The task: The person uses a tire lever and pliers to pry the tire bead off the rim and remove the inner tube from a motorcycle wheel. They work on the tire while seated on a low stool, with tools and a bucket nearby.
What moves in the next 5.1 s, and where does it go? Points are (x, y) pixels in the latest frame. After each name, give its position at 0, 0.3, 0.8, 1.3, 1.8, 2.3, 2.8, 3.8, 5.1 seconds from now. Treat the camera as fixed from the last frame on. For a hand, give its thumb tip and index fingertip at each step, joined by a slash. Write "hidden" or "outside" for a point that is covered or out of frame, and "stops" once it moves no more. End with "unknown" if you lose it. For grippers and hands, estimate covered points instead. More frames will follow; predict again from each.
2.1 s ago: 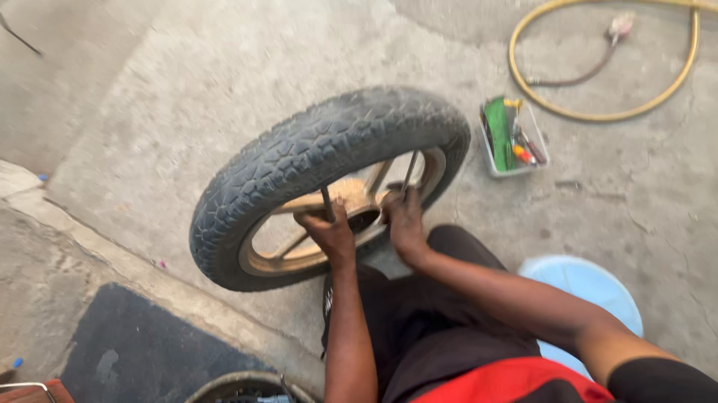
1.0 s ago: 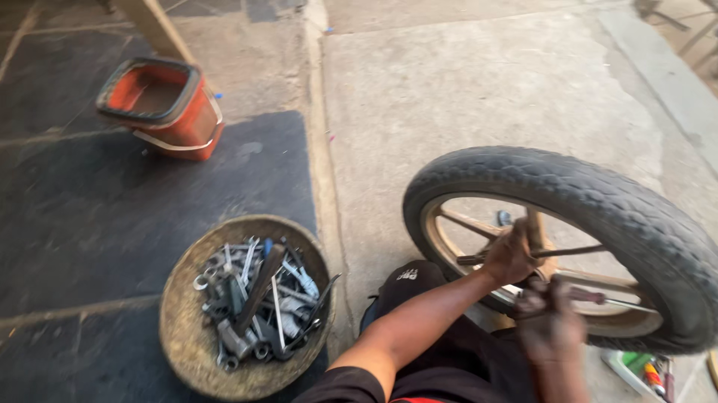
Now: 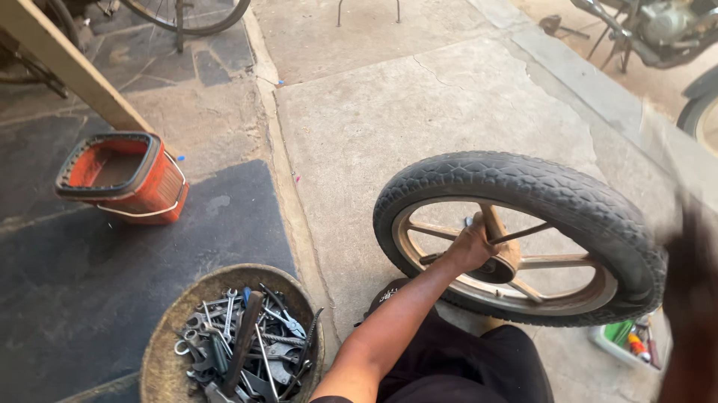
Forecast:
motorcycle wheel with black tire: (517, 238) (537, 265) (536, 242) (539, 247) (535, 250) (531, 252) (517, 257) (610, 283) (565, 270)
long steel tire lever: (491, 242) (509, 270) (502, 255) (542, 307) (488, 261) (361, 258) (358, 243) stops
tire lever with maroon handle: (671, 179) (532, 156) (509, 137) (510, 149) (507, 146) (527, 147) (596, 121) outside (663, 302)
left hand: (504, 246)/(493, 224) (480, 272)/(481, 271) (502, 278)/(503, 274) (565, 326)/(568, 329) (472, 284)/(471, 279) (359, 277)/(363, 273) (418, 214)/(412, 181) (556, 271)/(541, 214) (625, 269)/(620, 244)
right hand: (699, 199)/(680, 193) (556, 155)/(565, 166) (521, 136)/(539, 150) (521, 147)/(540, 160) (531, 145)/(538, 157) (528, 147)/(544, 162) (616, 134)/(601, 145) outside (695, 331)/(695, 330)

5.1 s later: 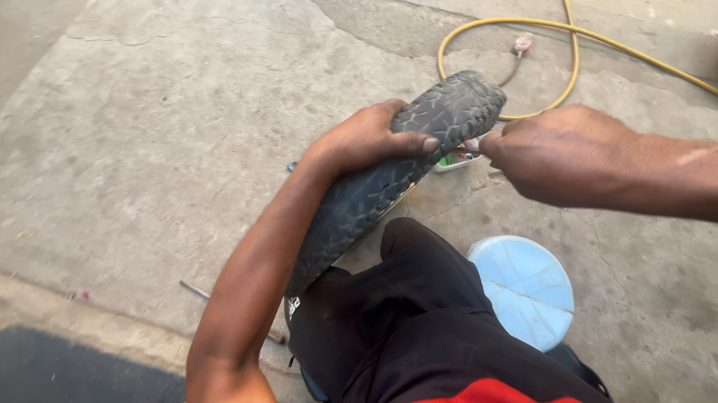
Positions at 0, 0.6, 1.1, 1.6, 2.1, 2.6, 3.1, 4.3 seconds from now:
motorcycle wheel with black tire: (393, 179) (387, 168) (407, 170) (420, 176) (404, 185) (420, 166) (411, 159) (398, 160)
tire lever with maroon handle: (473, 149) (453, 168) (442, 182) (412, 186) (520, 134) (512, 178) (486, 164) (449, 165)
left hand: (432, 146)/(404, 113) (412, 119)/(384, 95) (387, 113)/(362, 88) (426, 92)/(399, 83) (397, 107)/(371, 90) (445, 78)/(415, 83) (446, 78)/(424, 86) (410, 68)/(392, 71)
right hand: (510, 159)/(506, 152) (454, 183)/(448, 177) (413, 190)/(402, 187) (403, 194)/(394, 206) (526, 149)/(527, 146) (527, 197)/(530, 179) (521, 177)/(499, 157) (456, 182)/(456, 161)

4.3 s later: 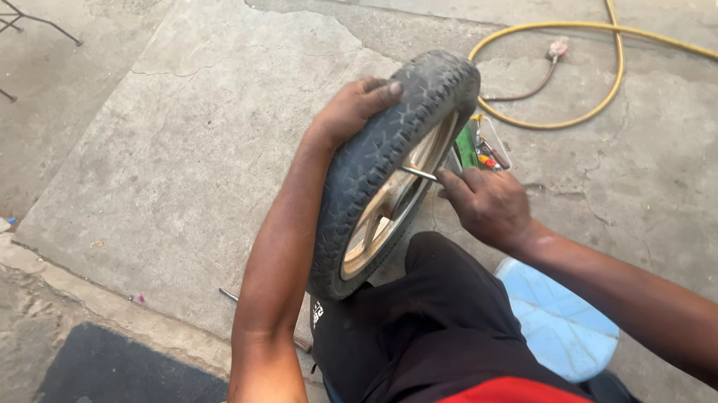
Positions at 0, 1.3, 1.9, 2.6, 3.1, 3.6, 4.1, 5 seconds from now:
motorcycle wheel with black tire: (393, 174) (416, 166) (444, 147) (431, 154) (418, 146) (430, 138) (393, 132) (407, 148)
tire lever with maroon handle: (435, 178) hidden (427, 213) (470, 158) (406, 174) (435, 166) (399, 124) (448, 153)
left hand: (396, 87)/(389, 90) (382, 193)/(320, 143) (425, 167)/(358, 116) (406, 180)/(356, 125) (415, 185)/(354, 126) (425, 201)/(362, 153) (372, 141)/(310, 110) (397, 155)/(336, 89)
right hand: (443, 195)/(442, 174) (426, 157)/(414, 153) (457, 253)/(440, 233) (503, 170)/(505, 159) (444, 172)/(443, 169) (412, 193)/(408, 182) (391, 130)/(394, 144) (467, 169)/(470, 156)

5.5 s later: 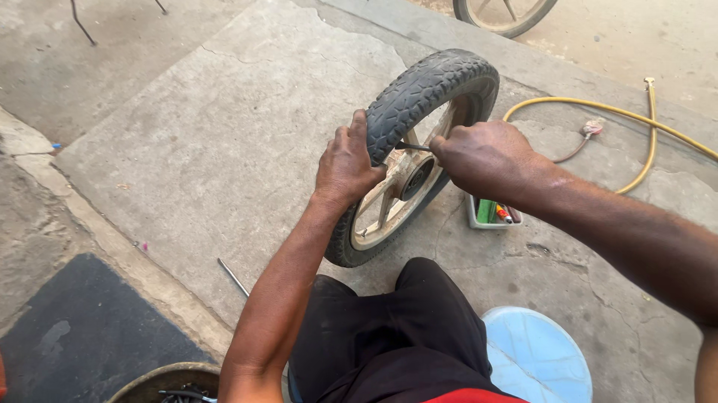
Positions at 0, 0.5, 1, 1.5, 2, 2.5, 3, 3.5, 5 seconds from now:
motorcycle wheel with black tire: (412, 157) (418, 157) (436, 150) (402, 153) (407, 173) (408, 165) (428, 157) (414, 172) (417, 165)
tire lever with maroon handle: (429, 149) (409, 170) (395, 185) (384, 196) (401, 159) (422, 165) (487, 138) (494, 144) (497, 135)
left hand: (379, 172)/(358, 110) (393, 174)/(383, 112) (433, 165)/(406, 93) (349, 230)/(305, 203) (406, 148)/(353, 118) (393, 157)/(345, 108) (380, 183)/(343, 122) (380, 182)/(344, 129) (379, 181)/(347, 123)
right hand: (454, 159)/(452, 152) (448, 148)/(455, 152) (417, 177)/(420, 169) (379, 201)/(388, 210) (413, 144)/(405, 156) (424, 163)/(416, 164) (468, 164)/(474, 162) (479, 157)/(487, 149) (499, 145)/(502, 148)

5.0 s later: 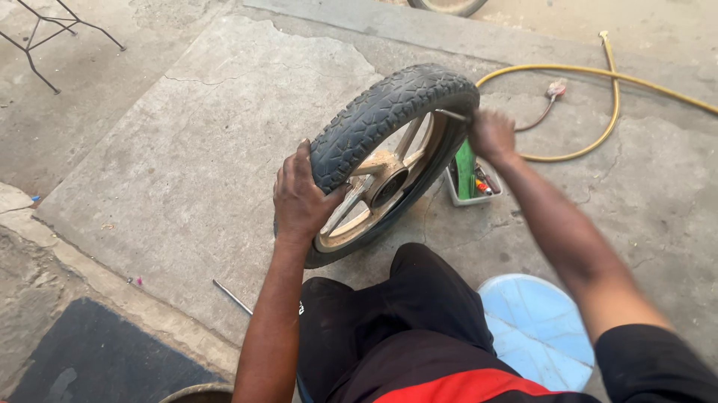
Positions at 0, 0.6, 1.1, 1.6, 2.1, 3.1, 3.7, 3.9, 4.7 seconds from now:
motorcycle wheel with black tire: (381, 166) (388, 168) (390, 185) (386, 186) (386, 175) (386, 180) (402, 168) (399, 168) (393, 178)
tire lever with maroon handle: (462, 118) (452, 154) (339, 259) (434, 175) (405, 171) (348, 265) (421, 201) (385, 194) (388, 213)
left hand: (347, 188)/(303, 136) (341, 194)/(304, 136) (365, 186)/(336, 132) (354, 193)/(326, 141) (360, 185)/(325, 126) (335, 222)/(300, 176) (346, 203)/(313, 158) (349, 202)/(320, 158) (378, 233)/(331, 179)
right hand: (466, 127)/(470, 129) (445, 180)/(444, 172) (333, 273)/(335, 281) (445, 188)/(456, 181) (413, 185)/(409, 164) (352, 263)/(350, 264) (429, 214)/(441, 203) (403, 203)/(412, 199) (389, 219)/(387, 212)

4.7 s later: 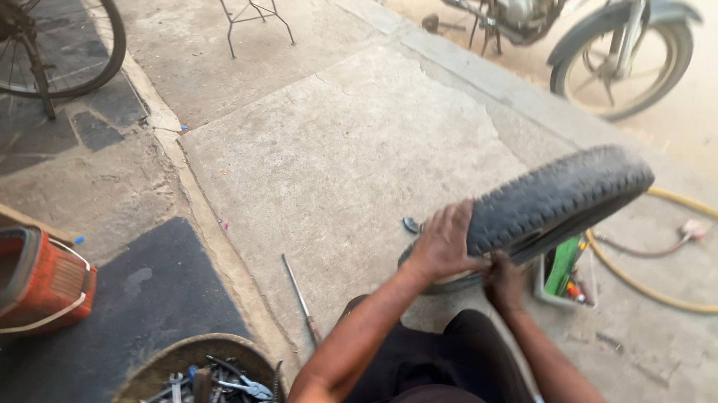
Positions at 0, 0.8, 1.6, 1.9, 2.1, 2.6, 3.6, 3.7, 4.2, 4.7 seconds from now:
motorcycle wheel with black tire: (530, 222) (489, 206) (515, 205) (509, 197) (511, 204) (511, 201) (524, 182) (506, 193) (513, 197) (520, 193)
tire lever with maroon handle: (491, 257) (481, 214) (519, 262) (540, 201) (526, 195) (532, 194) (476, 255) (499, 269) (549, 302) (549, 302)
left hand: (487, 265)/(468, 197) (520, 173)/(487, 135) (518, 150)/(491, 108) (464, 211)/(448, 148) (477, 209)/(468, 142) (488, 201)/(482, 138) (526, 177)/(499, 130) (512, 169)/(484, 142) (466, 165)/(466, 169) (458, 208)/(467, 215)
right hand: (490, 264)/(491, 256) (480, 206)/(480, 218) (533, 278)/(538, 272) (551, 219)/(560, 221) (548, 205)/(550, 207) (553, 208)/(553, 212) (470, 269)/(472, 267) (497, 286)/(500, 283) (509, 224)/(496, 213) (517, 212)/(502, 207)

